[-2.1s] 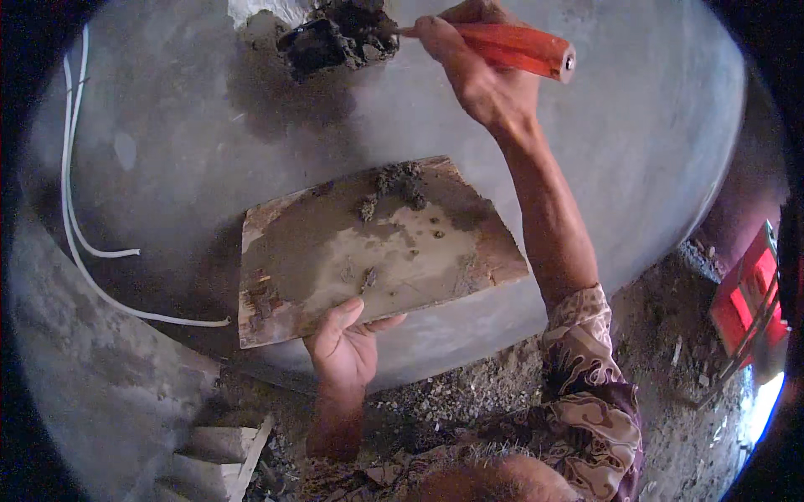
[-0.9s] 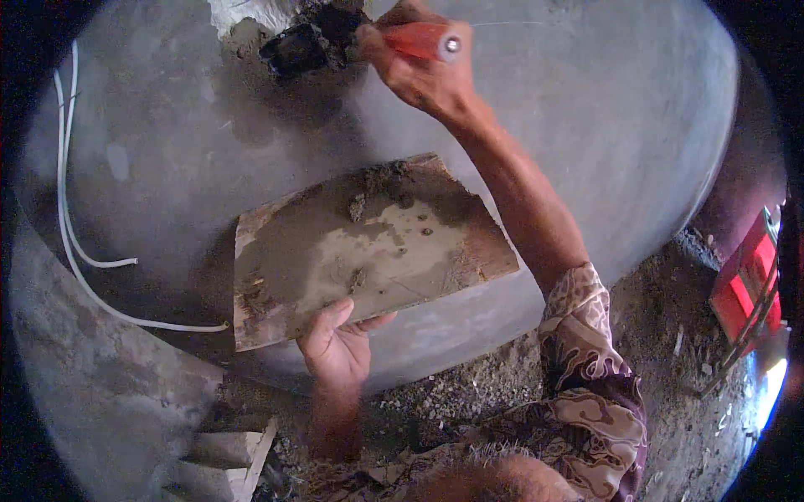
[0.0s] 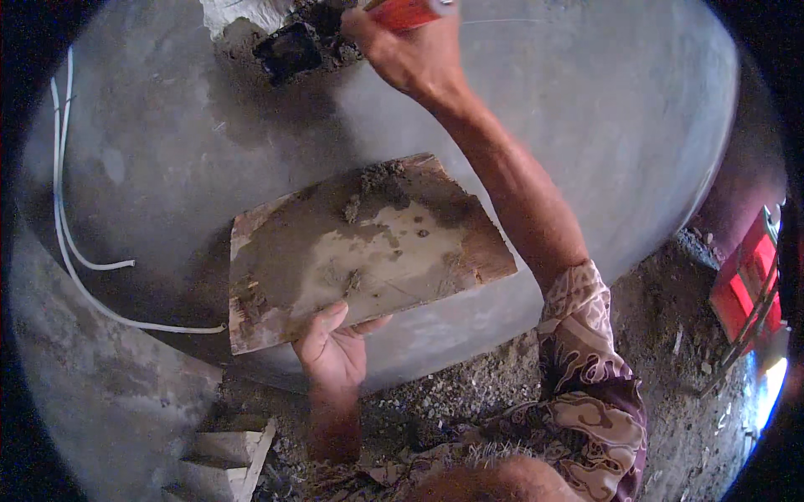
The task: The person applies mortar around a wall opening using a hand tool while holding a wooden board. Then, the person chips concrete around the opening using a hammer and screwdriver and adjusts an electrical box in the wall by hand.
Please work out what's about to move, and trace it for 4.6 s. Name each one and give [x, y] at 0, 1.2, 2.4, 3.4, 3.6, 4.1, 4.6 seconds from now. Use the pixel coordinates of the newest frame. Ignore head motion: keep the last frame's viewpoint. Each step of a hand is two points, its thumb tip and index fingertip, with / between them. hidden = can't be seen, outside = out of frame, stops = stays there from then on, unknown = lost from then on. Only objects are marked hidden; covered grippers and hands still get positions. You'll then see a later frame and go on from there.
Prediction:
orange-handled screwdriver: [392, 15] [410, 17] [433, 42] [464, 26] [396, 43] [416, 43] [436, 52]
wooden board: [363, 251] [362, 249] [369, 233] [378, 235] [374, 235] [375, 237] [380, 233]
left hand: [332, 305]/[325, 260] [333, 300]/[333, 264] [384, 264]/[377, 233] [375, 264]/[370, 232] [372, 264]/[368, 233] [373, 265]/[368, 232] [368, 267]/[366, 236]
right hand: [351, 12]/[380, 23] [362, 12]/[382, 30] [389, 48]/[408, 51] [388, 31]/[406, 37] [366, 47]/[387, 43] [373, 51]/[390, 46] [393, 56]/[410, 60]

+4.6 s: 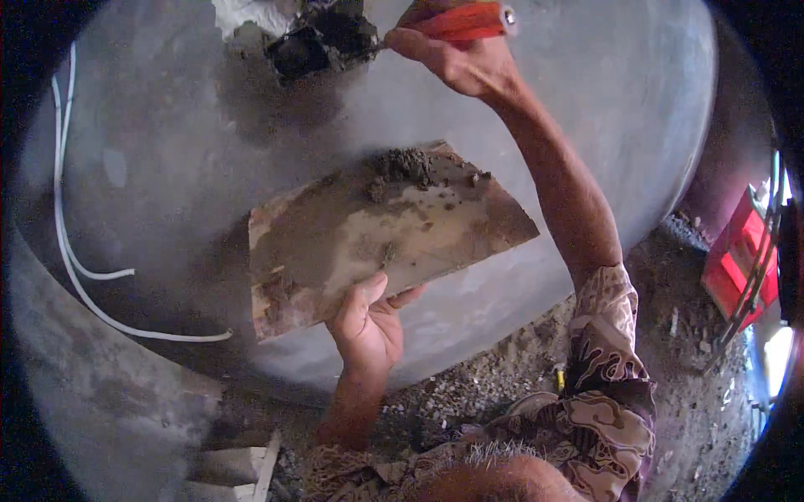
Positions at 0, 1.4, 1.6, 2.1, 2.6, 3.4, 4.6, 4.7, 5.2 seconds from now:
orange-handled screwdriver: [446, 25] [432, 18] [415, 46] [474, 52] [340, 71] outside [442, 47] [449, 54] [438, 51]
left hand: [371, 278]/[366, 241] [363, 294]/[358, 252] [369, 291]/[374, 262] [412, 277]/[405, 246] [437, 272]/[435, 249] [430, 273]/[432, 248] [368, 286]/[364, 247] [367, 287]/[363, 247] [373, 291]/[366, 247]
right hand: [396, 29]/[415, 35] [394, 13]/[403, 30] [373, 34]/[386, 38] [400, 35]/[417, 31] [299, 67]/[321, 61] [430, 2]/[443, 12] [396, 33]/[418, 42] [402, 32]/[419, 45] [386, 36]/[416, 44]

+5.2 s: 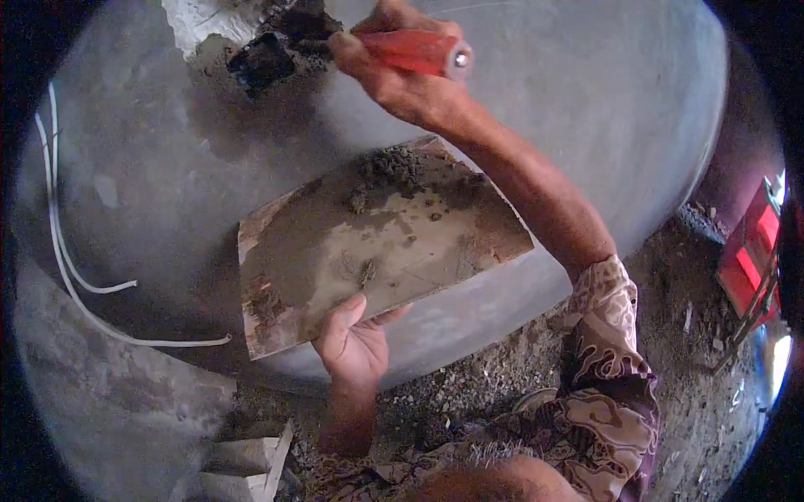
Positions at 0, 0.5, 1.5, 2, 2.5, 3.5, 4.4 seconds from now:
orange-handled screwdriver: [396, 50] [394, 13] outside hidden hidden [544, 396] [510, 370]
wooden board: [374, 245] [367, 247] [361, 238] [368, 238] [354, 249] [503, 355] [492, 339]
left hand: [351, 303]/[346, 258] [359, 294]/[360, 265] [367, 265]/[366, 241] [360, 267]/[361, 240] [383, 271]/[383, 233] [507, 368]/[509, 364] [493, 358]/[497, 358]
right hand: [334, 43]/[372, 45] [347, 22]/[376, 26] [386, 4]/[409, 19] [391, 11]/[412, 25] [633, 262]/[621, 267] [540, 398]/[550, 394] [518, 381]/[522, 373]

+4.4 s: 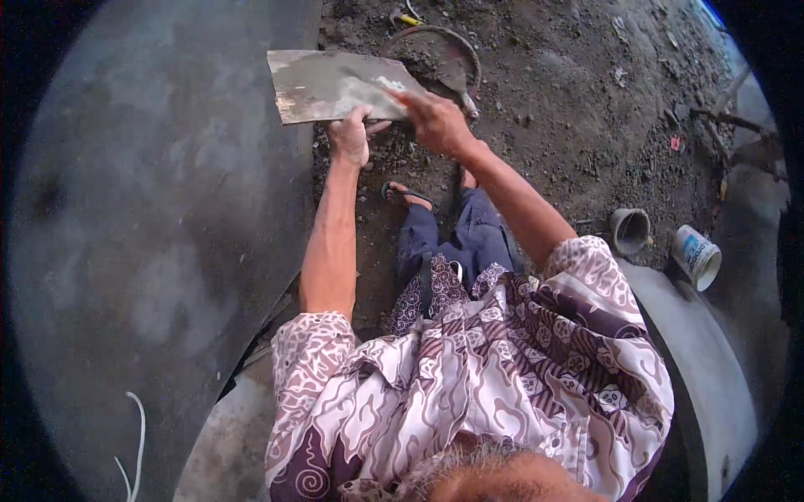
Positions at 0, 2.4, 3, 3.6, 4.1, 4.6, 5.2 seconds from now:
orange-handled screwdriver: [397, 97] [399, 254] [427, 282] hidden hidden hidden [249, 286]
claw hammer with yellow and black handle: [408, 20] [408, 20] [408, 20] [408, 20] [417, 40] [405, 19] outside
left hand: [363, 103]/[369, 98] [402, 215]/[419, 211] [410, 269]/[418, 271] [510, 329]/[513, 336] [529, 342]/[532, 349] [505, 334]/[505, 335] [237, 279]/[237, 278]
right hand: [418, 100]/[413, 88] [580, 111]/[587, 110] [561, 138]/[566, 139] [468, 68]/[459, 65] [456, 67]/[449, 60] [455, 37]/[462, 37] [411, 50]/[415, 60]

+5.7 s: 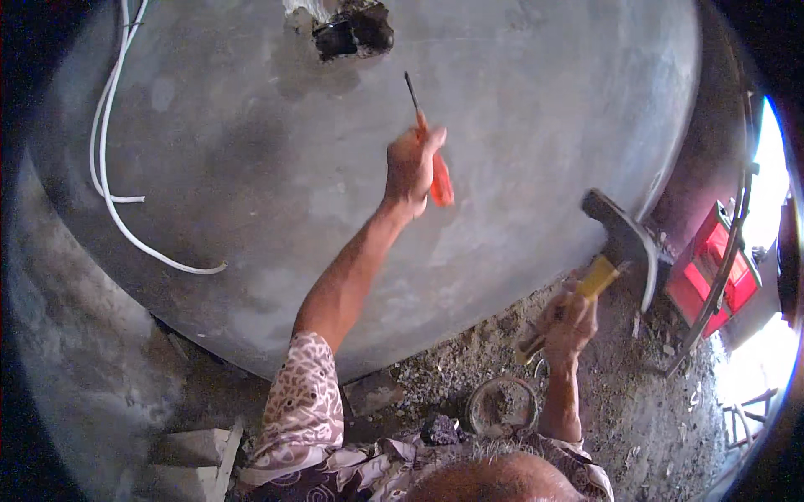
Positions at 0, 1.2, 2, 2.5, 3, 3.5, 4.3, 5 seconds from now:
orange-handled screwdriver: [428, 148] [439, 90] [432, 69] [435, 51] [441, 48] [449, 86] [422, 67] [435, 93]
claw hammer with yellow and black handle: [598, 276] [527, 229] [503, 176] [509, 115] [512, 111] [550, 162] [539, 170] [502, 171]
left hand: [446, 126]/[444, 145] [435, 59]/[436, 67] [416, 46]/[423, 56] [413, 36]/[430, 44] [417, 33]/[433, 37] [435, 58]/[438, 66] [402, 52]/[415, 52] [426, 70]/[434, 78]
right hand: [588, 294]/[573, 284] [511, 236]/[508, 217] [487, 174]/[466, 180] [500, 128]/[484, 147] [506, 120]/[494, 145] [539, 169]/[514, 182] [526, 175]/[506, 176] [482, 177]/[482, 183]

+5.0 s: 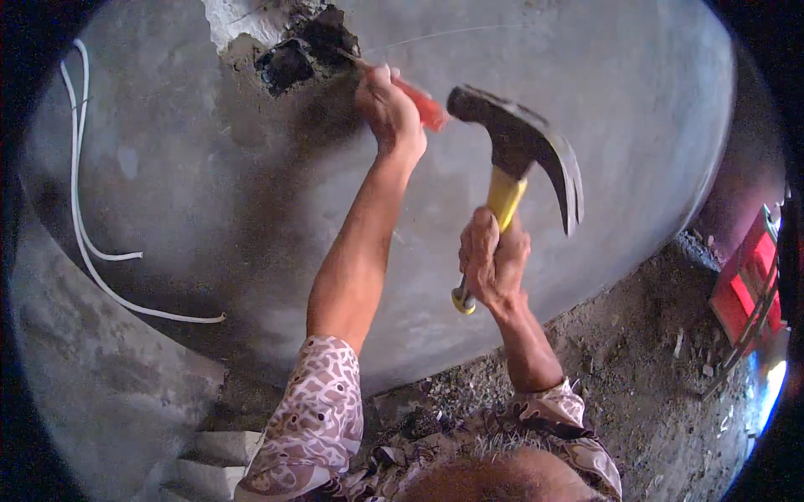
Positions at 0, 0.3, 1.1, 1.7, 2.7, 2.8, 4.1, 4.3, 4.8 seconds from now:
orange-handled screwdriver: [404, 93] [407, 126] [329, 134] [391, 168] [406, 58] [404, 55] [434, 93] [425, 77] [418, 59]
claw hammer with yellow and black handle: [504, 197] [531, 254] [423, 372] [485, 361] [522, 196] [507, 184] [531, 349] [527, 344] [516, 205]
left hand: [385, 65]/[400, 73] [393, 89]/[414, 103] [303, 98]/[336, 109] [369, 109]/[404, 131] [378, 25]/[391, 40] [383, 27]/[396, 42] [407, 48]/[428, 57] [396, 35]/[421, 48] [393, 26]/[420, 35]
right hand: [474, 210]/[477, 217] [515, 261]/[490, 269] [398, 327]/[400, 313] [466, 349]/[474, 318] [474, 203]/[478, 209] [488, 196]/[486, 204] [501, 358]/[504, 331] [492, 353]/[498, 325] [492, 212]/[494, 218]

